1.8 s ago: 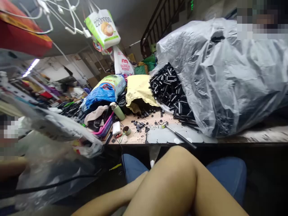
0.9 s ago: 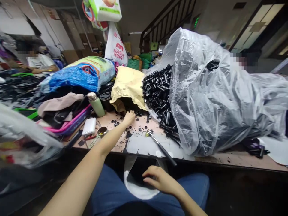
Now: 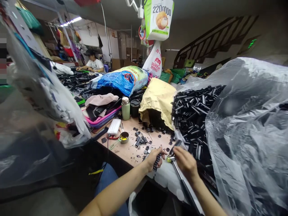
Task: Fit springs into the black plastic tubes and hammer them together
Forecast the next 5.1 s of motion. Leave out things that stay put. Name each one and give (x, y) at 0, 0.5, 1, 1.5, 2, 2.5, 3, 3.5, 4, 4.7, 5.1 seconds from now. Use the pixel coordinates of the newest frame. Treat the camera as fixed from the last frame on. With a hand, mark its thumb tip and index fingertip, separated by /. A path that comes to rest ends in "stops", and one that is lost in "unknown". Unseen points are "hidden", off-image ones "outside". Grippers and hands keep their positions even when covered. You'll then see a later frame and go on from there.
small hammer with yellow tip: (181, 179) (181, 179) (181, 179) (181, 179) (181, 179) (181, 179) (181, 179) (189, 173) (184, 179) (181, 173) (176, 168)
ribbed black spring insert: (157, 161) (154, 145) (163, 167) (164, 169) (161, 167) (161, 176) (162, 174) hidden hidden hidden hidden
black plastic tube: (175, 148) (161, 144) (171, 162) (170, 163) (173, 173) (166, 172) (165, 174) (166, 170) (156, 168) hidden hidden
left hand: (164, 148)/(165, 154) (163, 145)/(158, 147) (168, 168)/(169, 166) (169, 174)/(168, 165) (166, 157)/(168, 157) (169, 161)/(168, 165) (165, 174)/(168, 165) (161, 171)/(166, 169) (170, 188)/(170, 171) (158, 145)/(156, 141) (151, 128)/(152, 129)
right hand: (177, 151)/(173, 146) (188, 179)/(188, 175) (181, 166)/(175, 165) (169, 165)/(176, 157) (165, 186)/(178, 159) (159, 189)/(169, 160) (159, 181)/(167, 162) (188, 176)/(189, 179) (181, 190)/(177, 194) (183, 178)/(187, 183) (180, 175)/(185, 179)

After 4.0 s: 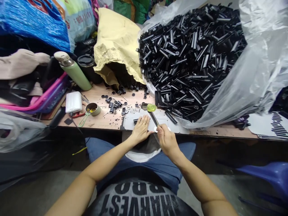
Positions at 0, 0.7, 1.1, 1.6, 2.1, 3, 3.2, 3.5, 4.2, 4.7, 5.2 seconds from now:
small hammer with yellow tip: (155, 120) (155, 116) (150, 114) (165, 121) stops
ribbed black spring insert: hidden hidden hidden (134, 111) (138, 111) (135, 118) (135, 109) (137, 118) (133, 119) (136, 123) (141, 122)
black plastic tube: hidden hidden hidden (158, 99) (156, 92) (142, 115) (145, 123) (148, 125) (146, 121) (139, 120) (144, 120)
left hand: (151, 129)/(149, 118) (135, 102)/(132, 100) (123, 88)/(125, 89) (129, 115)/(129, 114) (143, 112)/(141, 108) (140, 108)/(140, 109) (139, 110)/(138, 108) (136, 119)/(135, 115) (134, 108)/(138, 106) (140, 110)/(141, 112) (144, 117)/(144, 114)
right hand: (157, 128)/(155, 130) (159, 119)/(163, 120) (157, 117)/(162, 119) (157, 106)/(160, 105) (156, 97)/(157, 98) (139, 123)/(143, 102) (141, 131)/(145, 111) (144, 132)/(150, 115) (141, 135)/(147, 109) (136, 132)/(137, 109) (139, 130)/(144, 112)

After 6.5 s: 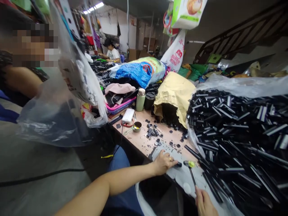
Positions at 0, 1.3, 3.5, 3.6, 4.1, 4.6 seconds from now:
black plastic tube: (177, 164) (179, 183) hidden hidden hidden hidden
ribbed black spring insert: hidden hidden hidden hidden (156, 140) (146, 138)
black plastic tube: hidden hidden hidden (180, 166) (183, 158) (183, 158)
left hand: (171, 162)/(177, 160) (181, 164)/(179, 160) (176, 155)/(174, 152) (180, 157)/(178, 152) (158, 135)/(160, 137) (152, 137)/(152, 138)

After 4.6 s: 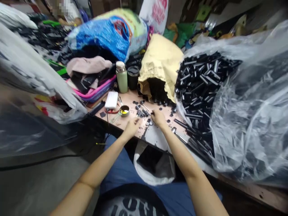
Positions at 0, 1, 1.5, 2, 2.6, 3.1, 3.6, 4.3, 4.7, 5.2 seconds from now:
ribbed black spring insert: (137, 121) (141, 127) (144, 127) (144, 128) (149, 127) (152, 127) (156, 128) (156, 134) (157, 136) hidden
black plastic tube: (179, 143) (179, 143) (179, 143) (179, 143) (179, 143) (179, 143) (171, 139) (175, 141) (170, 140) (168, 142)
left hand: (142, 119)/(143, 120) (144, 126)/(144, 123) (148, 127)/(149, 124) (148, 128)/(148, 123) (153, 127)/(153, 122) (156, 128)/(157, 121) (163, 129)/(160, 129) (161, 124)/(162, 124) (163, 128)/(165, 128) (165, 137)/(167, 135)
right hand: (152, 114)/(150, 112) (149, 126)/(146, 122) (151, 121)/(151, 123) (150, 126)/(149, 124) (153, 125)/(154, 122) (159, 130)/(154, 125) (165, 130)/(167, 130) (155, 145)/(163, 122) (156, 143)/(164, 125) (180, 139)/(183, 138)

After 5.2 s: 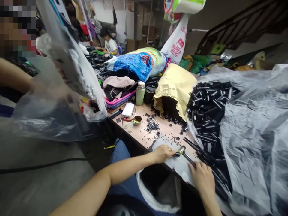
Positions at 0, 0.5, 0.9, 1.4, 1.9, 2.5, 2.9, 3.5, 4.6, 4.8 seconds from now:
small hammer with yellow tip: (191, 161) (194, 169) (186, 164) (195, 156) (211, 160) (211, 160) (211, 160) (211, 160) (211, 160) (196, 160)
black plastic tube: (176, 155) (174, 154) (164, 151) (173, 169) hidden hidden hidden hidden hidden hidden
ribbed black spring insert: hidden hidden hidden hidden hidden (166, 133) (167, 141) (165, 149) hidden hidden
black plastic tube: hidden hidden hidden hidden (188, 140) (178, 150) (174, 145) (173, 152) (174, 153) (174, 154)
left hand: (172, 154)/(175, 152) (167, 153)/(174, 153) (175, 169)/(177, 155) (178, 150)/(176, 143) (168, 113)/(167, 111) (172, 129)/(173, 126) (176, 145)/(171, 143) (171, 139)/(174, 141) (170, 155)/(175, 152) (169, 154)/(175, 152)
right hand: (188, 159)/(192, 160) (191, 172)/(189, 177) (175, 162)/(174, 164) (188, 160)/(192, 167) (192, 147)/(189, 147) (179, 147)/(180, 150) (169, 150)/(176, 140) (164, 160)/(178, 141) (178, 160)/(185, 153) (191, 163)/(196, 166)

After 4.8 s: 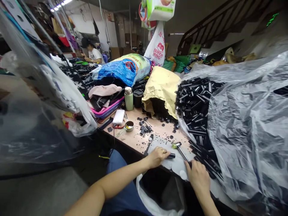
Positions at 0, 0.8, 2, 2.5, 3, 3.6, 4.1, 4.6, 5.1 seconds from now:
small hammer with yellow tip: (186, 158) (200, 166) (185, 152) (201, 170) stops
black plastic tube: (170, 155) (159, 153) hidden hidden hidden hidden hidden hidden hidden
ribbed black spring insert: hidden hidden hidden (162, 120) (156, 132) (158, 139) (164, 135) (166, 150) (164, 147)
black plastic tube: hidden hidden hidden hidden (193, 126) (165, 137) (170, 141) (176, 147) (176, 157)
left hand: (165, 156)/(171, 154) (173, 172)/(172, 155) (168, 112)/(165, 110) (162, 120)/(161, 115) (161, 134)/(160, 133) (164, 142)/(161, 141) (163, 138)/(161, 138) (175, 147)/(172, 151) (162, 150)/(162, 143)
right hand: (187, 162)/(193, 164) (187, 172)/(183, 176) (185, 162)/(188, 167) (187, 151)/(189, 152) (190, 126)/(188, 126) (164, 147)/(164, 147) (180, 156)/(179, 156) (165, 154)/(183, 136) (171, 160)/(181, 147)

